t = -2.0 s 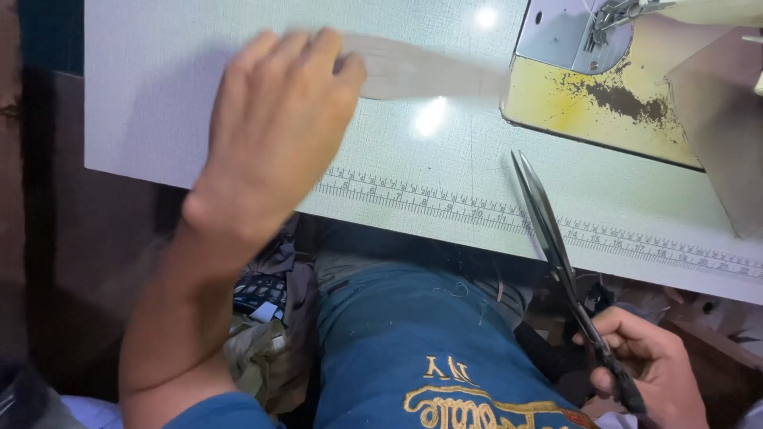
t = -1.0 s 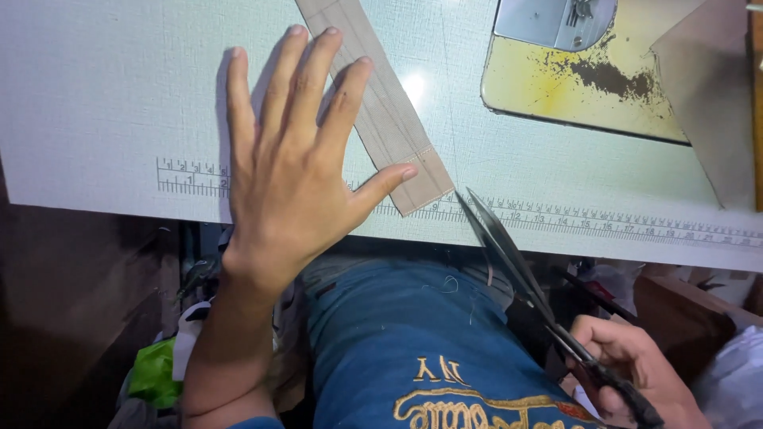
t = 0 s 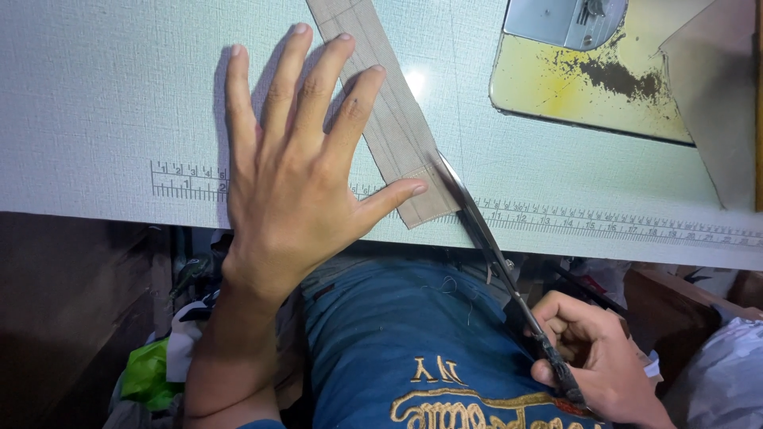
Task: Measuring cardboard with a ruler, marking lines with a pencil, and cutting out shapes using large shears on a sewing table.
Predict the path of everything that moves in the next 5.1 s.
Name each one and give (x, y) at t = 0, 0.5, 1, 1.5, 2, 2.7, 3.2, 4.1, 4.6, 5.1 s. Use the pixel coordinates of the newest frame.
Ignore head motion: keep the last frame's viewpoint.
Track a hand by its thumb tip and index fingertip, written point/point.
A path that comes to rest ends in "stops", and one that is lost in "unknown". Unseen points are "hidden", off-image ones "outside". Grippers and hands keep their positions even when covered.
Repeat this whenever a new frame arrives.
narrow beige strip with pencil lines: (386, 107) (385, 98) (386, 98) (383, 96) stops
large black-handled shears: (501, 268) (499, 266) (494, 256) (494, 260) (500, 255) (498, 261) (495, 264) (486, 236) (488, 237) (482, 226)
left hand: (431, 183)/(374, 76) (430, 182)/(375, 71) (432, 185)/(375, 71) (432, 185)/(374, 70) (434, 186)/(373, 67) (427, 165)/(371, 67) (425, 168)/(372, 65) (431, 173)/(364, 57) (432, 171)/(364, 60) (400, 139)/(359, 67)
right hand: (528, 362)/(538, 350) (520, 360)/(537, 355) (514, 354)/(535, 343) (513, 354)/(528, 349) (528, 354)/(541, 341) (517, 356)/(534, 344) (515, 355)/(534, 350) (506, 335)/(525, 324) (506, 335)/(525, 323) (499, 328)/(519, 316)

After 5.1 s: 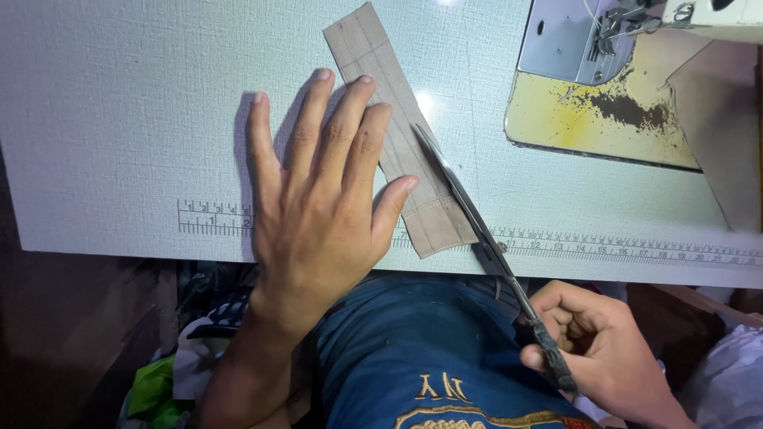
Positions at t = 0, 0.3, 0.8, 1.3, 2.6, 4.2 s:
narrow beige strip with pencil lines: (402, 133) (404, 133) (402, 133) (403, 135) (433, 203) (431, 194)
large black-handled shears: (495, 250) (486, 241) (486, 238) (470, 215) (497, 269) (476, 227)
left hand: (419, 175)/(381, 111) (422, 178)/(383, 113) (421, 177)/(381, 112) (423, 176)/(374, 108) (417, 180)/(379, 128) (413, 176)/(379, 123)
right hand: (515, 352)/(534, 340) (503, 340)/(524, 330) (509, 342)/(525, 334) (494, 322)/(515, 314) (519, 368)/(537, 355) (505, 339)/(523, 322)

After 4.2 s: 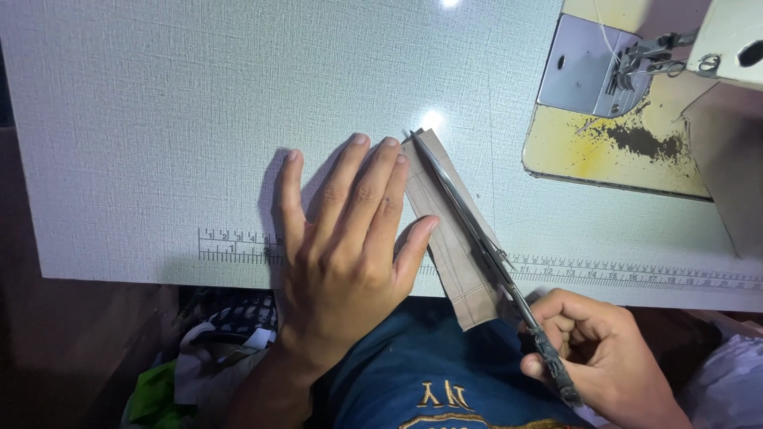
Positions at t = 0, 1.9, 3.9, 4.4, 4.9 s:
narrow beige strip with pencil lines: (453, 229) (447, 247) (641, 188) hidden hidden
large black-handled shears: (495, 260) outside stops
left hand: (434, 208)/(403, 159) (383, 209)/(373, 209) (525, 428)/(522, 411) (204, 382)/(205, 377) (192, 372)/(204, 371)
right hand: (517, 363)/(535, 347) (725, 193)/(733, 180) (666, 190)/(610, 181) unknown

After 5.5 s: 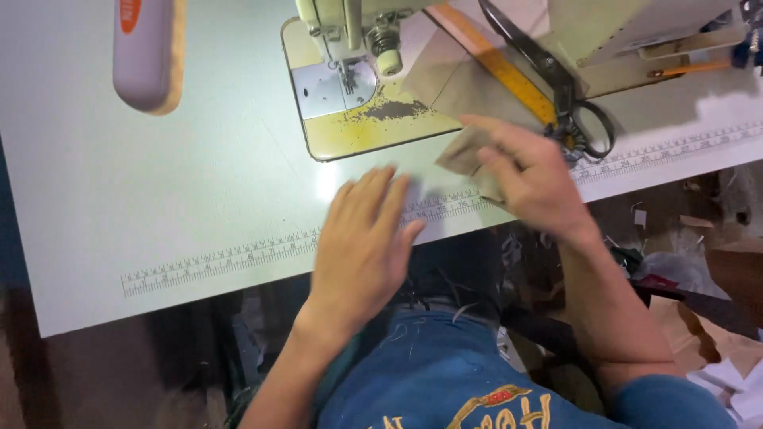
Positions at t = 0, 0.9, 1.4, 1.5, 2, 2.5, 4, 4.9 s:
narrow beige strip with pencil lines: (475, 157) (568, 63) (579, 104) (576, 118) (368, 226) (316, 173) (312, 159) (319, 167)
wide beige hemmed fabric piece: (459, 77) (499, 94) (366, 197) (316, 196) (258, 165) (258, 165) (265, 159) (275, 170)
left hand: (423, 223)/(407, 181) (496, 145)/(501, 145) (383, 225)/(362, 155) (338, 212)/(316, 144) (362, 231)/(360, 221) (269, 106)/(273, 106) (276, 105)/(273, 103) (275, 104)/(266, 109)
right hand: (478, 155)/(452, 125) (545, 31)/(566, 45) (572, 66)/(599, 57) (567, 91)/(566, 100) (383, 239)/(366, 235) (382, 219)/(340, 211) (361, 231)/(355, 228) (365, 230)/(362, 232)

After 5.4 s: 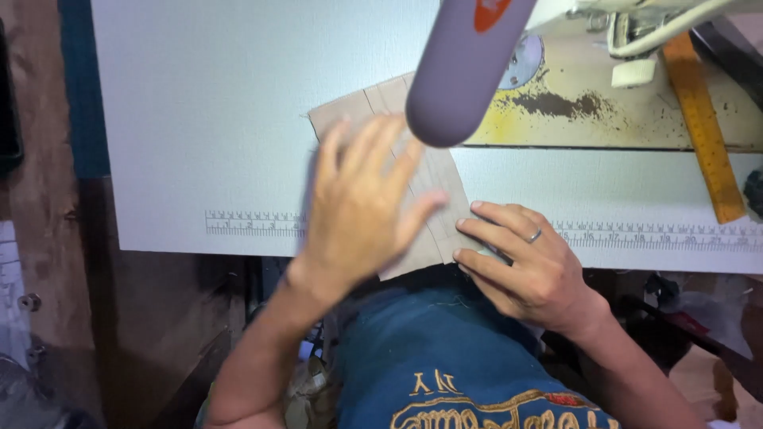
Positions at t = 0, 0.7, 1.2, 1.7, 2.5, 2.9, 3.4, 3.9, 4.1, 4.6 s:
narrow beige strip with pencil lines: (432, 173) (447, 188) (444, 182) (448, 190) (443, 186) (433, 170) (427, 165) (430, 163) (432, 165) (432, 170)
wide beige hemmed fabric piece: (387, 179) (408, 175) (413, 177) (403, 180) (401, 176) (400, 177) (392, 175) (392, 178) (393, 174) (398, 183)
left hand: (449, 196)/(423, 130) (460, 225)/(435, 140) (424, 191)/(395, 128) (430, 184)/(402, 147) (433, 191)/(399, 128) (434, 190)/(400, 123) (435, 189)/(400, 122) (436, 191)/(400, 122) (448, 207)/(401, 121) (398, 107)/(380, 75)
right hand: (462, 258)/(461, 254) outside (518, 247)/(527, 231) (464, 256)/(464, 249) (488, 238)/(495, 236) (448, 233)/(478, 228) (450, 222)/(468, 218) (459, 222)/(474, 217) (474, 260)/(474, 244) (470, 278)/(467, 253)

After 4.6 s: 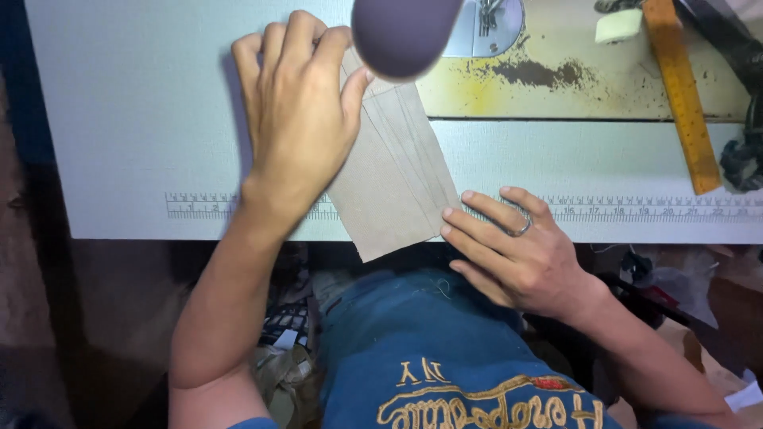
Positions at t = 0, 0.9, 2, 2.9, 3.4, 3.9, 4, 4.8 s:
narrow beige strip with pencil lines: (408, 143) (422, 177) (417, 142) (405, 114) (413, 114) (411, 112) (410, 111) (407, 125)
wide beige hemmed fabric piece: (370, 155) (367, 150) (363, 124) (360, 121) (359, 114) (354, 112) (354, 113) (354, 120)
yellow pencil: hidden hidden hidden hidden (511, 241) (495, 240) (490, 244) (477, 240)
left hand: (370, 75)/(348, 39) (424, 151)/(402, 60) (435, 179)/(413, 93) (412, 169)/(400, 146) (445, 184)/(427, 133) (449, 180)/(425, 126) (448, 181)/(425, 127) (424, 182)/(405, 142)

